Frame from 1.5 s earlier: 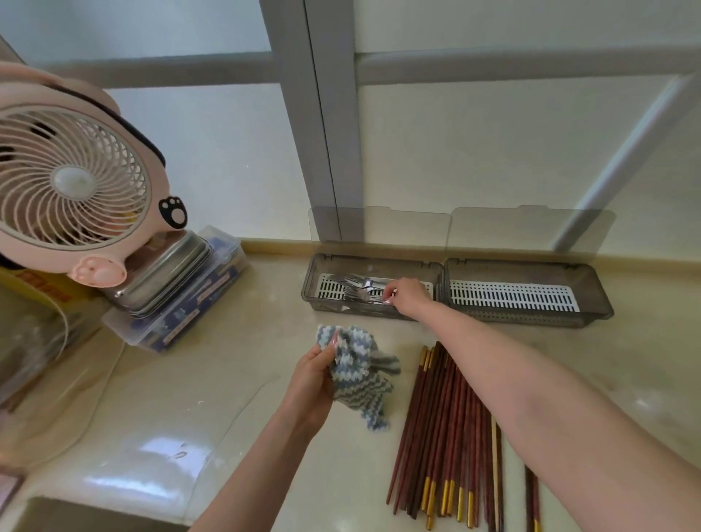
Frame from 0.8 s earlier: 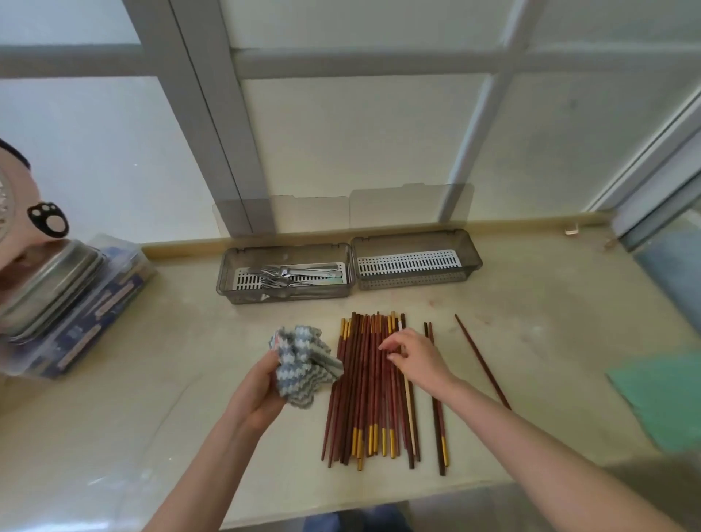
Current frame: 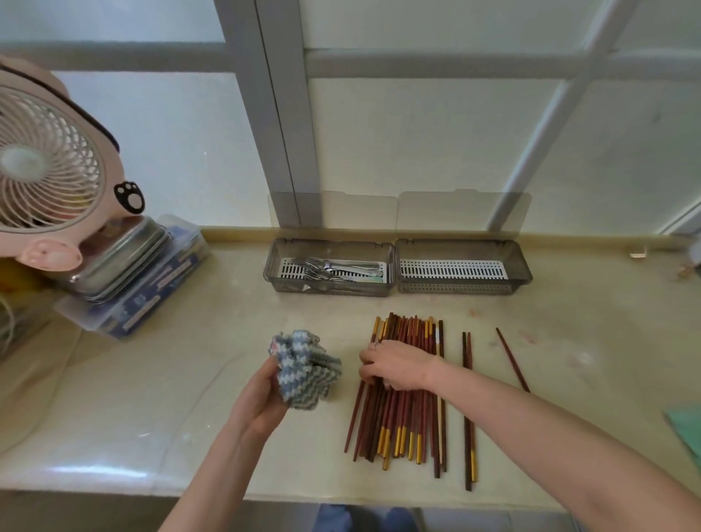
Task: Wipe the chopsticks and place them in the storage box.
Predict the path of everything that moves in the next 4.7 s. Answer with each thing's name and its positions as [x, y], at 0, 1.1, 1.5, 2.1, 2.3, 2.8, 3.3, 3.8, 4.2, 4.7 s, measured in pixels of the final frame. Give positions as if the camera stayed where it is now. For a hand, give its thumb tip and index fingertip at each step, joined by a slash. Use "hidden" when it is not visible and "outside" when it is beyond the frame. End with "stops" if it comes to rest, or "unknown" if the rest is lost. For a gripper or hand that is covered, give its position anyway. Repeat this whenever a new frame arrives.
blue and white striped cloth: [305, 370] [309, 360] [334, 318] [341, 299] [351, 298] [372, 317] [326, 271] [371, 316] [398, 320] [399, 320]
pair of red gold-ended chopsticks: [361, 389] [356, 372] [372, 306] [360, 319] [367, 315] [382, 313] [369, 307] [361, 274] [398, 249] [457, 258]
left hand: [292, 357]/[314, 349] [290, 354]/[310, 336] [338, 311]/[342, 295] [335, 274]/[338, 270] [349, 269]/[354, 271] [374, 288]/[374, 292] [314, 226]/[312, 236] [365, 273]/[370, 279] [408, 292]/[400, 293] [388, 300]/[398, 302]
right hand: [383, 376]/[368, 375] [363, 362]/[352, 365] [363, 301]/[359, 307] [359, 328]/[346, 346] [364, 323]/[358, 343] [378, 313]/[373, 332] [390, 329]/[387, 348] [394, 322]/[378, 310] [418, 284]/[420, 273] [477, 259]/[472, 264]

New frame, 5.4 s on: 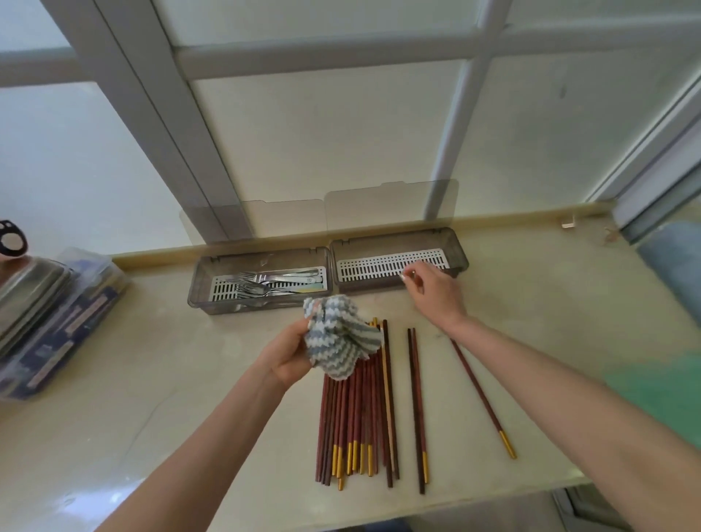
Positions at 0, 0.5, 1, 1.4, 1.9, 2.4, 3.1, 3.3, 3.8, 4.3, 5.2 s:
blue and white striped cloth: [340, 337] [334, 337] [342, 343] [333, 322] [346, 313] [321, 293] [309, 319] [298, 292] [307, 325] [335, 348] [335, 350]
pair of red gold-ended chopsticks: [481, 392] [448, 400] [426, 401] [352, 378] [340, 389] [331, 372] [323, 370] [318, 373] [282, 321] [290, 279] [385, 251]
left hand: [324, 323]/[341, 320] [334, 324]/[341, 319] [339, 347]/[345, 319] [334, 292]/[351, 304] [334, 288]/[346, 293] [291, 245]/[307, 260] [312, 275]/[311, 289] [297, 259]/[299, 266] [289, 277]/[292, 281] [336, 318]/[341, 323] [334, 330]/[336, 332]
right hand: [406, 277]/[405, 277] [440, 377]/[448, 371] [414, 369]/[424, 375] [350, 342]/[346, 339] [335, 344]/[327, 361] [333, 344]/[327, 364] [332, 351]/[328, 373] [327, 352]/[322, 377] [329, 359]/[316, 373] [336, 328]/[344, 346] [402, 251]/[398, 256]

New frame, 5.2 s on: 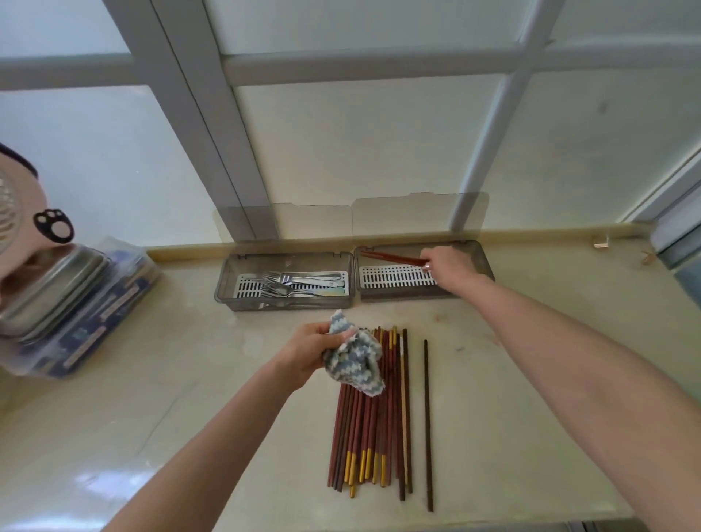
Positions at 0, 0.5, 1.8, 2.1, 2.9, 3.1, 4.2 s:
blue and white striped cloth: [355, 355] [358, 351] [331, 344] [333, 345] [354, 376] [355, 384] [339, 323]
pair of red gold-ended chopsticks: [411, 260] [410, 287] hidden hidden hidden hidden hidden
pair of red gold-ended chopsticks: hidden hidden [387, 410] [388, 415] [356, 370] [347, 374] [325, 308]
left hand: [356, 335]/[357, 338] [359, 332]/[362, 333] [314, 329]/[324, 322] [317, 332]/[331, 325] [363, 347]/[366, 364] [366, 351]/[362, 364] [332, 306]/[333, 301]
right hand: [426, 262]/[421, 266] [407, 280]/[416, 289] [387, 375]/[394, 367] [384, 375]/[390, 379] [365, 333]/[368, 325] [376, 305]/[374, 310] [376, 312]/[374, 308]

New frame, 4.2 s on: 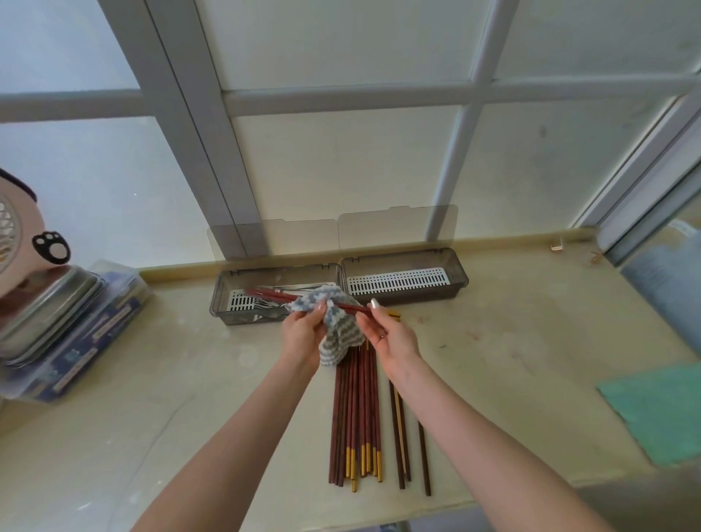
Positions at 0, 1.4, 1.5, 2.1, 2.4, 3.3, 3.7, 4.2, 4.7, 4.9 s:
blue and white striped cloth: [334, 322] [343, 328] [342, 338] [362, 363] [353, 344] [302, 348] [305, 347] [321, 353] [308, 348] [287, 326]
pair of red gold-ended chopsticks: [324, 304] [320, 272] [324, 266] [397, 225] [398, 278] stops
pair of red gold-ended chopsticks: hidden hidden hidden hidden hidden [370, 404] [374, 403] [366, 400] [353, 391] [354, 391]
left hand: [327, 308]/[328, 303] [345, 318]/[350, 318] [345, 319]/[344, 318] [357, 329]/[361, 339] [347, 319]/[353, 326] [285, 319]/[288, 324] [291, 315]/[292, 321] [307, 324]/[313, 332] [288, 319]/[295, 325] [267, 302]/[276, 304]
right hand: [367, 311]/[365, 309] [347, 331]/[360, 331] [348, 325]/[364, 317] [404, 246]/[399, 246] [420, 283]/[415, 283] [382, 329]/[369, 324] [393, 398]/[375, 388] [390, 387]/[373, 385] [363, 393]/[360, 379] [365, 387]/[357, 376]

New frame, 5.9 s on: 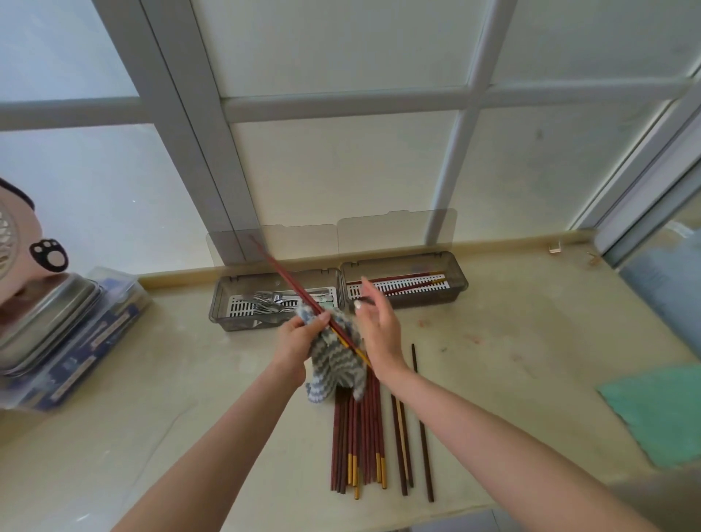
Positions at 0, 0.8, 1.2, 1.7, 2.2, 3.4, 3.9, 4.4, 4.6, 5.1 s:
blue and white striped cloth: [334, 355] [321, 350] [323, 337] [319, 333] [261, 302] [300, 300] [274, 284] [328, 325] [324, 335] [347, 351]
pair of red gold-ended chopsticks: [312, 304] [297, 290] [302, 288] [299, 299] [307, 330] [308, 312] [338, 304] [310, 281] [307, 292] [322, 277]
left hand: [333, 318]/[333, 322] [329, 317]/[329, 321] [311, 328]/[316, 303] [300, 305]/[306, 307] [244, 274]/[245, 274] [279, 284]/[281, 284] [251, 269]/[256, 268] [322, 314]/[331, 318] [320, 319]/[327, 322] [338, 328]/[342, 331]
right hand: [353, 306]/[361, 278] [334, 335]/[337, 337] [352, 345]/[344, 344] [342, 347]/[328, 355] [344, 364]/[340, 380] [342, 349]/[344, 370] [365, 356]/[362, 375] [332, 332]/[327, 349] [331, 347]/[313, 352] [358, 321]/[363, 325]

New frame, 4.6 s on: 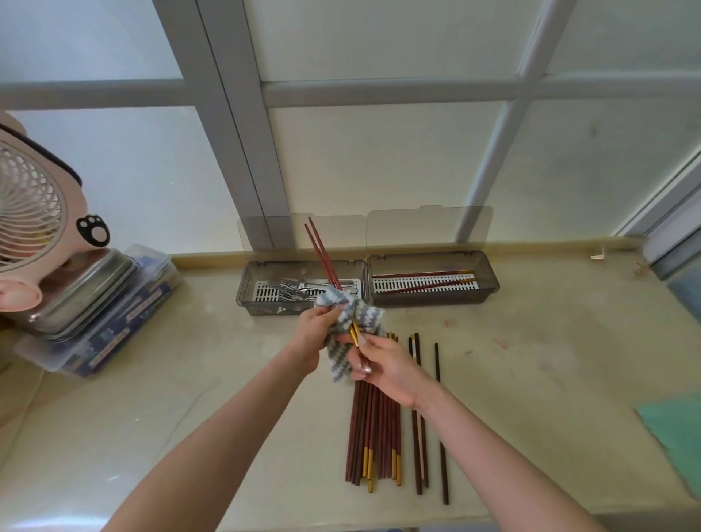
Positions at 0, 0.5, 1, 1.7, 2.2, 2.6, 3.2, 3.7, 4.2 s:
blue and white striped cloth: [348, 327] [370, 345] [383, 361] [339, 337] [346, 339] [343, 345] [336, 353] stops
pair of red gold-ended chopsticks: [335, 283] [351, 269] [418, 247] [436, 280] [437, 281] [427, 284] stops
pair of red gold-ended chopsticks: hidden hidden hidden [390, 394] [390, 394] [390, 394] [387, 398] [383, 403] [376, 403]
left hand: [345, 311]/[352, 315] [363, 321]/[366, 324] [379, 343]/[377, 344] [337, 323]/[339, 323] [341, 323]/[345, 323] [333, 324]/[337, 325] [321, 327]/[328, 328] stops
right hand: [355, 340]/[337, 343] [384, 316]/[389, 320] [428, 260]/[425, 261] [437, 279]/[436, 276] [447, 279]/[440, 272] [430, 276]/[424, 267] [387, 349]/[395, 342] [384, 366]/[390, 362] [371, 366]/[378, 371]

